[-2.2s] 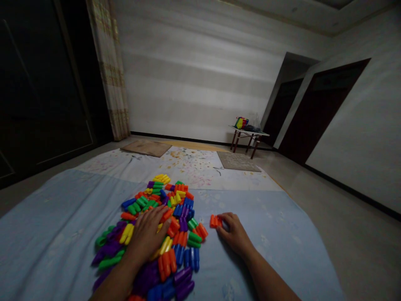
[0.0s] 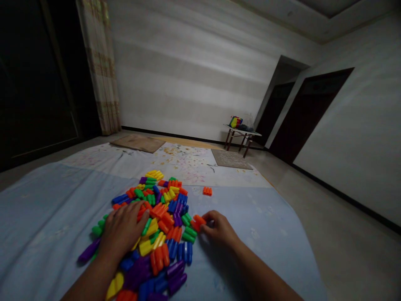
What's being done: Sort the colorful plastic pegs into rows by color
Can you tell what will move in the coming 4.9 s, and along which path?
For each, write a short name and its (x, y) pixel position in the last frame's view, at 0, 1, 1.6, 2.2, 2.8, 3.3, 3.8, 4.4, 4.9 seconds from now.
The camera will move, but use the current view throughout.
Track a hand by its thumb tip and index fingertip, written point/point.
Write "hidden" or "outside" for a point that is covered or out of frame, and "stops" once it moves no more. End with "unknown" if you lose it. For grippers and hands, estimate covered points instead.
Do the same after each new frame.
orange three-prong peg: (198, 222) (210, 212) (209, 207) (209, 207) (208, 202) stops
green two-prong peg: (190, 235) (190, 235) (190, 235) (190, 235) (190, 235) (190, 235) (191, 234) (208, 227) (213, 219)
right hand: (204, 225)/(203, 223) (210, 215)/(211, 204) (208, 198)/(206, 195) (209, 197)/(208, 192) (208, 206)/(209, 199) (208, 208)/(207, 200) (198, 240)/(192, 228) (209, 234)/(209, 222) (218, 227)/(213, 214)

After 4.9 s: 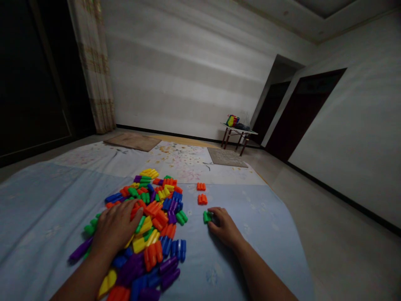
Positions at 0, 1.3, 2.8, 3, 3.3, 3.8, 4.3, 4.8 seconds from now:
green two-prong peg: (182, 217) (182, 217) (196, 231) (214, 210) stops
blue plastic peg: (180, 249) (180, 249) (180, 249) (180, 249) (180, 249) (180, 249) (187, 243) (187, 240)
right hand: (212, 224)/(207, 211) (212, 218)/(210, 212) (200, 237)/(198, 224) (216, 219)/(212, 207) (220, 219)/(213, 205) (212, 223)/(207, 213) (188, 255)/(185, 238) (189, 252)/(187, 234)

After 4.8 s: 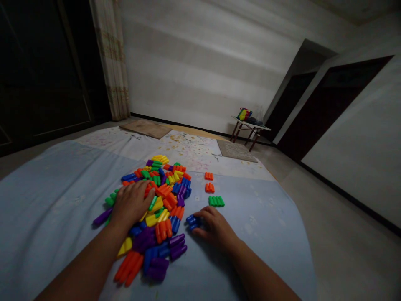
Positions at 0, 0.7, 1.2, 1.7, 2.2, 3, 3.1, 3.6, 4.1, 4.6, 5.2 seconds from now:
blue plastic peg: (194, 222) (203, 226) (213, 228) (213, 225) stops
blue plastic peg: (187, 193) (187, 193) (187, 193) (187, 193) (187, 193) (187, 193) (187, 193) (193, 197) (198, 202) (201, 200) (220, 246)
left hand: (153, 190)/(150, 183) (147, 188)/(150, 186) (152, 183)/(151, 185) (145, 184)/(143, 183) (147, 186)/(144, 186) stops
right hand: (195, 232)/(193, 216) (212, 237)/(199, 221) (218, 243)/(212, 220) (220, 236)/(212, 217) (223, 238)/(213, 221) (209, 203)/(204, 198) (203, 198)/(198, 192) (196, 196)/(191, 195) (208, 191)/(204, 187) (202, 207)/(197, 196) (227, 261)/(213, 240)

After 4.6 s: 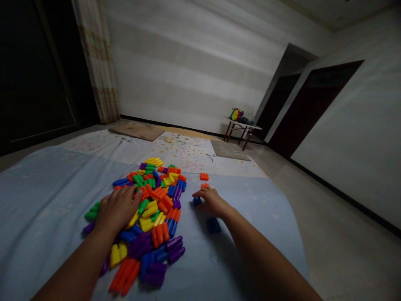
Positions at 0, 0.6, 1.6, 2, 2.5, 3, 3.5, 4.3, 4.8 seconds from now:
blue plastic peg: (197, 201) (217, 246) stops
purple two-prong peg: (177, 203) (177, 203) (177, 203) (178, 205) (194, 187) (226, 191) (230, 187) (236, 181) (236, 181)
right hand: (199, 208)/(193, 197) (225, 259)/(210, 240) (211, 217)/(206, 207) (177, 205)/(178, 199) (194, 192)/(193, 185) (225, 194)/(226, 187) unknown

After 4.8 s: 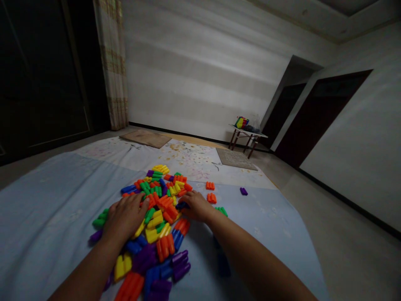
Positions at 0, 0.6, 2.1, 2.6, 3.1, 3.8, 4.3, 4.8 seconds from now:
purple three-prong peg: (186, 205) (190, 210) (194, 211) stops
orange three-prong peg: (170, 214) (170, 214) (228, 202) (219, 199) stops
left hand: (148, 201)/(144, 196) (147, 201)/(144, 196) (134, 198)/(142, 194) unknown
right hand: (183, 211)/(178, 205) (187, 214)/(178, 208) (228, 204)/(229, 201) (224, 205)/(219, 194) (227, 199)/(224, 194) (237, 218)/(232, 213) stops

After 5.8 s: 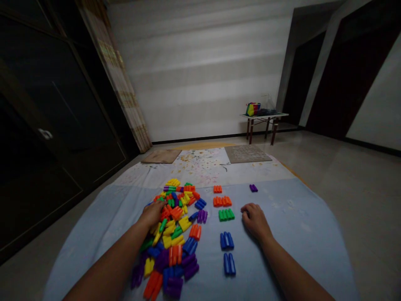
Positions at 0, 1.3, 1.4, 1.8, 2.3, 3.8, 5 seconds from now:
purple three-prong peg: (202, 217) hidden hidden hidden hidden (209, 218) (255, 195)
green two-prong peg: hidden (215, 222) (215, 222) (217, 214) (219, 211) stops
left hand: (161, 212)/(168, 204) (216, 230)/(215, 218) (213, 228)/(214, 218) (214, 219)/(217, 212) (213, 210)/(213, 201) (212, 220)/(205, 216) (256, 200)/(254, 192)
right hand: (245, 213)/(241, 213) (252, 215)/(248, 212) (252, 215)/(248, 213) (252, 214)/(248, 213) (253, 214)/(248, 213) (252, 215)/(248, 214) (270, 202)/(265, 200)

